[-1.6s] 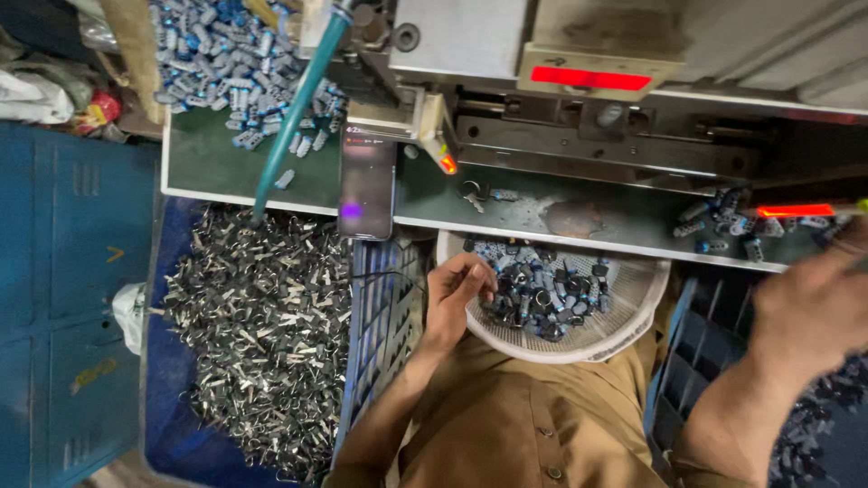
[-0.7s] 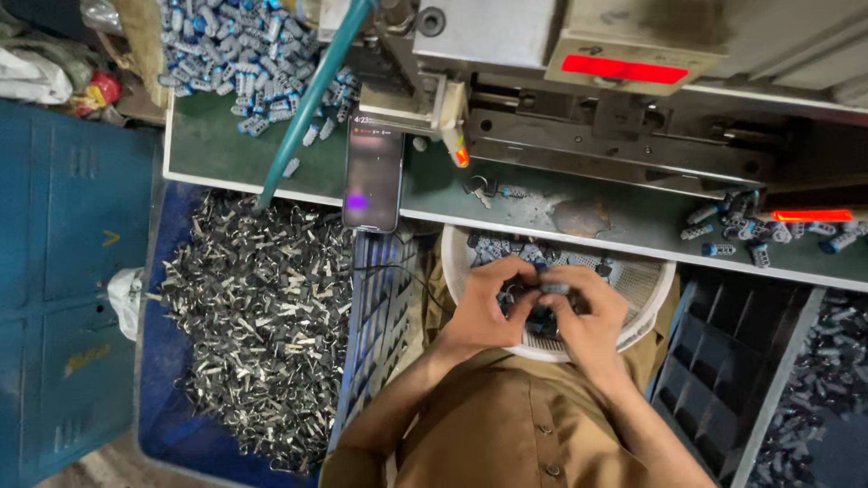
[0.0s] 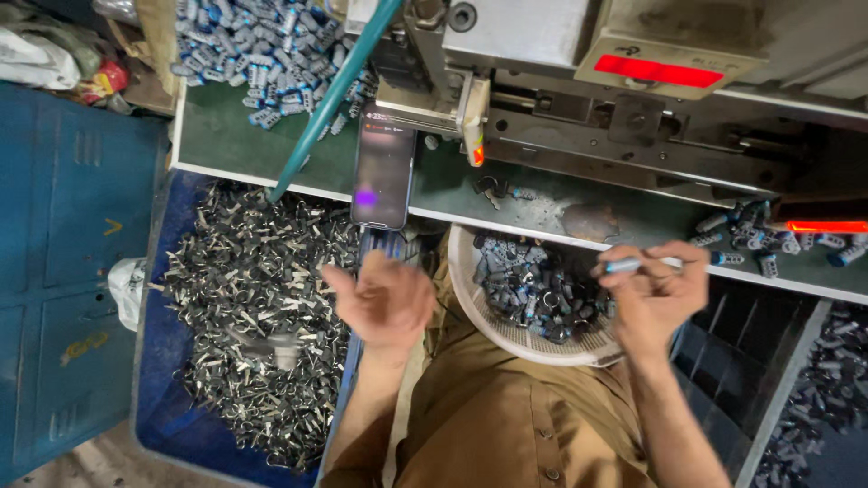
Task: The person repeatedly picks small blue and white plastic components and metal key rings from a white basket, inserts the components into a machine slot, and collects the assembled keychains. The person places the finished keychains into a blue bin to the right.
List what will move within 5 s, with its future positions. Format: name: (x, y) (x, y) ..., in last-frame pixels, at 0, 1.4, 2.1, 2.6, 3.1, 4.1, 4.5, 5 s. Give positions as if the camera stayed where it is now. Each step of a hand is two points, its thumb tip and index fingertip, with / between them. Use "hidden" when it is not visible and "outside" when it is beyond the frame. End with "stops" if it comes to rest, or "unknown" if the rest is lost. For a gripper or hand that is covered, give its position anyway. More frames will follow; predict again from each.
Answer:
blue and grey lock cylinder: (623, 266) (659, 109) (661, 110) (661, 110) hidden hidden hidden hidden
blue and grey lock cylinder: hidden hidden hidden hidden hidden (588, 269) (649, 229) (658, 101)
black-headed keys on ring: hidden hidden hidden hidden (533, 271) (564, 283) (544, 262) (522, 271)
left hand: (359, 289)/(418, 290) (459, 218)/(443, 227) (487, 241)/(480, 240) (538, 316)/(536, 294) (524, 305)/(528, 296) (565, 287)/(575, 269) (537, 266)/(544, 260) (517, 252)/(528, 271)
right hand: (622, 262)/(656, 249) (650, 112)/(662, 114) (553, 309)/(552, 276) (859, 253)/outside unknown

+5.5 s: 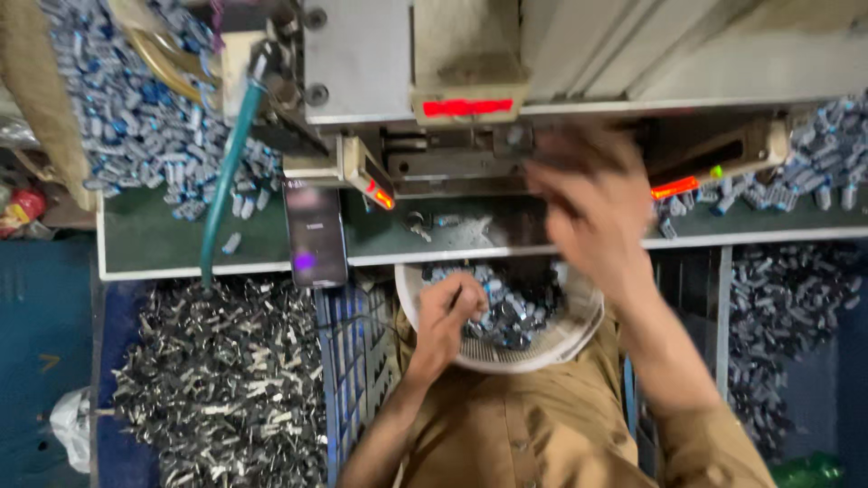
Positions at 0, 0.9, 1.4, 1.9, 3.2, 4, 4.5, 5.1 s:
blue and grey lock cylinder: hidden hidden (495, 315) (526, 292) (531, 146) hidden hidden hidden
blue and grey lock cylinder: hidden hidden hidden hidden hidden hidden (520, 294) (548, 258)
black-headed keys on ring: (461, 296) (453, 308) (456, 324) (449, 352) hidden hidden hidden hidden
black-headed keys on ring: hidden hidden hidden hidden hidden (466, 300) (483, 304) (497, 315)
left hand: (472, 286)/(480, 303) (460, 297)/(466, 311) (482, 312)/(476, 305) (460, 340)/(460, 327) (513, 320)/(517, 312) (489, 298)/(486, 288) (504, 301)/(500, 288) (483, 307)/(495, 299)
right hand: (559, 189)/(545, 170) (733, 244)/(751, 232) (504, 315)/(500, 305) (524, 294)/(535, 280) (769, 213)/(796, 181) (635, 261)/(657, 245) (523, 295)/(518, 280) (546, 260)/(566, 250)

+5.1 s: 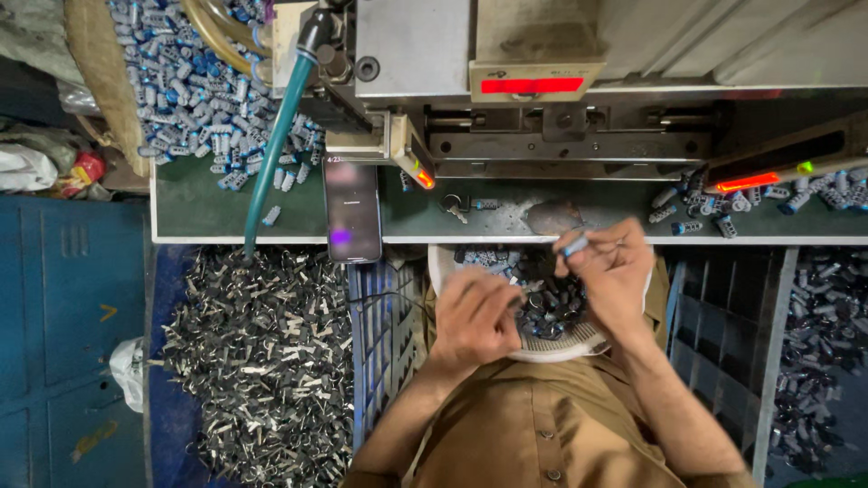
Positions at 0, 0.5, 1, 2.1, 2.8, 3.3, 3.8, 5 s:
blue and grey lock cylinder: (575, 247) (554, 120) (551, 118) hidden hidden hidden hidden hidden
blue and grey lock cylinder: hidden hidden hidden hidden (591, 240) (562, 114) (562, 113) hidden
black-headed keys on ring: (517, 306) (494, 308) (475, 301) (481, 303) (338, 383) hidden hidden hidden
left hand: (503, 298)/(514, 290) (498, 290)/(508, 299) (481, 286)/(489, 299) (509, 300)/(500, 286) (417, 340)/(468, 334) (509, 319)/(505, 303) (507, 301)/(503, 290) (408, 345)/(434, 336)
right hand: (572, 250)/(594, 240) (584, 130)/(565, 115) unknown

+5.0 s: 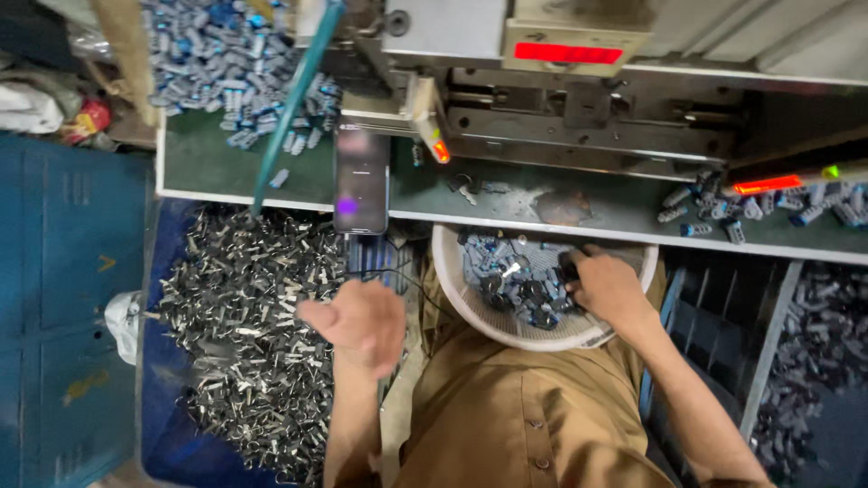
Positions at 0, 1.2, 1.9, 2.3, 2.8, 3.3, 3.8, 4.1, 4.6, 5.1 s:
blue and grey lock cylinder: hidden (535, 274) (591, 221) (571, 109) (576, 102) hidden hidden hidden hidden hidden
blue and grey lock cylinder: hidden hidden hidden hidden hidden hidden (516, 282) (524, 271) (528, 269) (592, 163)
black-headed keys on ring: hidden (492, 274) (497, 291) (352, 344) hidden hidden hidden hidden hidden hidden
black-headed keys on ring: hidden hidden hidden hidden hidden (506, 260) (469, 275) (488, 275) (506, 273) (495, 267)
left hand: (407, 319)/(433, 313) (514, 274)/(511, 262) (496, 292)/(501, 281) (383, 282)/(448, 312) (508, 306)/(504, 280) (480, 289)/(496, 283) (489, 269)/(491, 260) (500, 276)/(507, 260) (501, 278)/(505, 267) (493, 271)/(502, 263)
right hand: (570, 287)/(571, 260) (535, 278)/(540, 261) (582, 221)/(613, 205) (593, 104)/(579, 107) (801, 205)/(807, 175) (840, 246)/(835, 232) (507, 294)/(506, 261) (529, 279)/(525, 256) (527, 279)/(539, 267) (605, 172)/(625, 163)

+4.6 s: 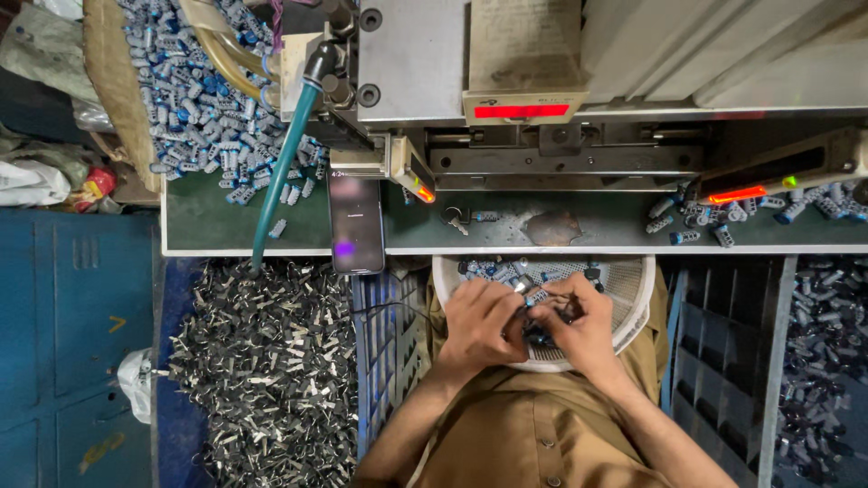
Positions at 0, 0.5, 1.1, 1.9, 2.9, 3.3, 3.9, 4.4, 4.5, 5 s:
blue and grey lock cylinder: (538, 296) (594, 200) (561, 140) hidden hidden hidden hidden hidden hidden hidden
blue and grey lock cylinder: hidden hidden hidden hidden (546, 287) (586, 243) (553, 137) (559, 117) (559, 117) hidden
black-headed keys on ring: (518, 306) (506, 300) (477, 305) (485, 295) (502, 299) (489, 308) (487, 307) (487, 299) (486, 297) (471, 300)
left hand: (514, 311)/(517, 301) (505, 303)/(513, 295) (492, 300)/(489, 302) (500, 294)/(487, 281) (524, 296)/(519, 288) (493, 303)/(499, 309) (496, 307)/(498, 316) (500, 299)/(499, 309) (500, 296)/(500, 305) (486, 302)/(487, 312)
right hand: (538, 304)/(549, 292) (607, 204)/(625, 196) (667, 223)/(641, 208) (731, 268)/(720, 251) (550, 288)/(570, 282) (580, 261)/(595, 231) (580, 154)/(563, 149) (851, 168)/(846, 169) (834, 180)/(845, 170) (607, 283)/(623, 252)

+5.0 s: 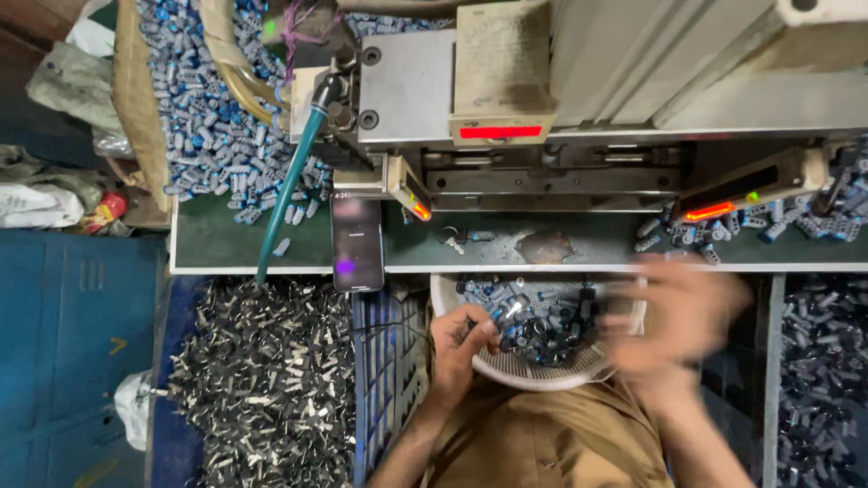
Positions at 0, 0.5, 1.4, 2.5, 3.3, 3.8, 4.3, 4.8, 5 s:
blue and grey lock cylinder: hidden (517, 319) (575, 281) (543, 159) hidden hidden hidden hidden hidden
blue and grey lock cylinder: hidden hidden hidden (521, 329) (521, 332) (520, 333) (560, 286) (547, 167) (557, 164)
black-headed keys on ring: (477, 324) (482, 334) (500, 320) (487, 333) (487, 330) (487, 346) hidden hidden hidden
left hand: (492, 326)/(493, 336) (510, 333)/(499, 322) (498, 334)/(499, 323) (507, 334)/(501, 325) (501, 333)/(498, 325) (509, 341)/(508, 335) (474, 373)/(482, 348) (539, 360)/(524, 320) (535, 360)/(525, 317)
right hand: (606, 304)/(620, 275) (532, 328)/(525, 312) (571, 285)/(593, 277) (528, 332)/(525, 311) (811, 230)/(811, 224) (527, 339)/(525, 323) (558, 291)/(579, 280) (570, 177)/(554, 159) (603, 210)/(584, 178)

